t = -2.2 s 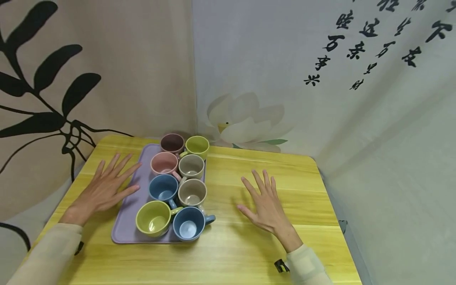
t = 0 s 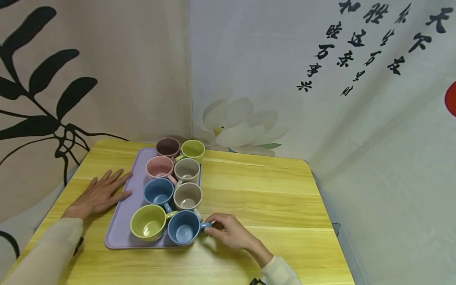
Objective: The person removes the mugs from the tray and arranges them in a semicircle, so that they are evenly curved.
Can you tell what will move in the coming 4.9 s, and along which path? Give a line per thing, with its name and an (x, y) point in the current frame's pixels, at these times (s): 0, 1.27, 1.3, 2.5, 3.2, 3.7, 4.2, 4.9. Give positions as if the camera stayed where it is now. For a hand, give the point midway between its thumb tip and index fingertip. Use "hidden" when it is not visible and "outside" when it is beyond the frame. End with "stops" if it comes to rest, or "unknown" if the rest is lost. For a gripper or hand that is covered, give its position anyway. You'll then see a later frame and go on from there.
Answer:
blue mug: (184, 228) (194, 231) (194, 231) (239, 205) (259, 191) (277, 189) (292, 193) (313, 202)
right hand: (200, 229) (210, 232) (211, 232) (250, 217) (261, 208) (269, 207) (278, 207) (292, 210)

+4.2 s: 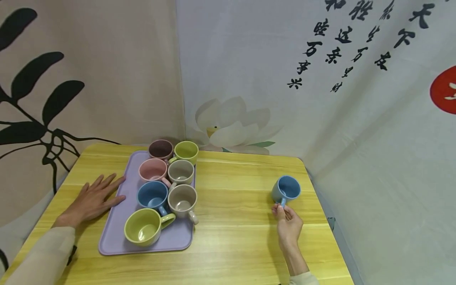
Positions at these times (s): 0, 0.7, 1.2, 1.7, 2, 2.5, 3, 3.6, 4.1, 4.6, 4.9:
blue mug: (286, 190) (307, 198) (317, 206) (321, 209) stops
right hand: (273, 205) (287, 207) (294, 210) (297, 211) (298, 212) (299, 213) (301, 213) (265, 203) (235, 204) (208, 212) (197, 217)

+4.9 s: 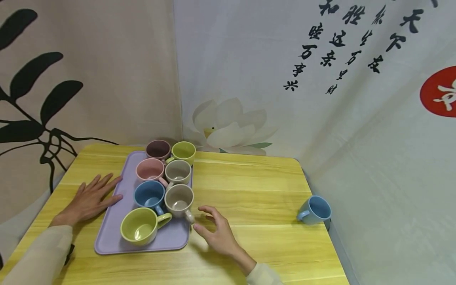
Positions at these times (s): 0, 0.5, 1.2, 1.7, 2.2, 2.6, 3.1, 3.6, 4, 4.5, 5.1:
beige mug: (180, 200) (180, 200) (179, 201) (179, 201) (179, 201) (180, 201) (183, 201) (194, 198) (205, 192) (221, 187) (240, 183)
right hand: (193, 216) (186, 220) (186, 220) (185, 222) (184, 221) (186, 221) (191, 221) (200, 219) (208, 214) (220, 208) (235, 202)

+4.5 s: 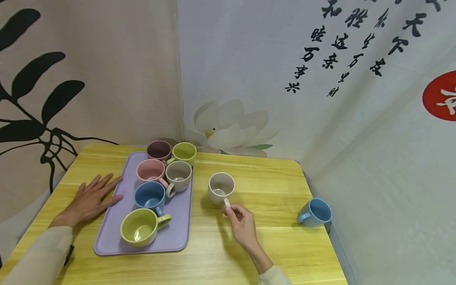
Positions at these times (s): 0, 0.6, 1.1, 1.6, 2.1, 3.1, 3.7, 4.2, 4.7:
beige mug: (221, 188) (240, 184) (253, 183) (265, 184) (277, 185) (294, 189) (299, 191) stops
right hand: (220, 209) (236, 203) (247, 201) (256, 199) (266, 199) (279, 199) (283, 199) stops

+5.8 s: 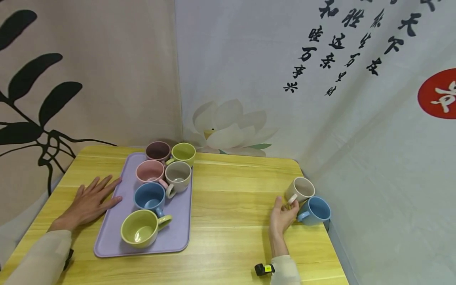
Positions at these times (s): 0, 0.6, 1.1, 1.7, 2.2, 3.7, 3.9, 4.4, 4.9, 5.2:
right hand: (283, 198) (279, 199) (255, 196) (226, 195) (199, 203) (161, 226) (161, 228) (159, 232) stops

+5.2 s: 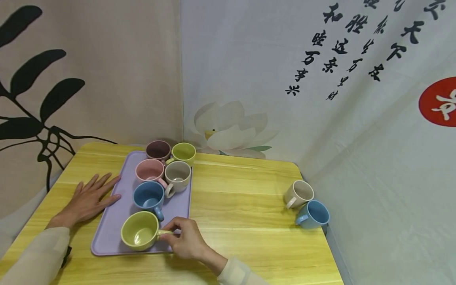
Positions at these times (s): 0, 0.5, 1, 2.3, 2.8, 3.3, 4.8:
yellow-green mug: (140, 231) (146, 231) (159, 231) (221, 193) (238, 184) (255, 179) (279, 178)
right hand: (157, 235) (163, 233) (176, 234) (228, 204) (242, 197) (256, 190) (270, 184)

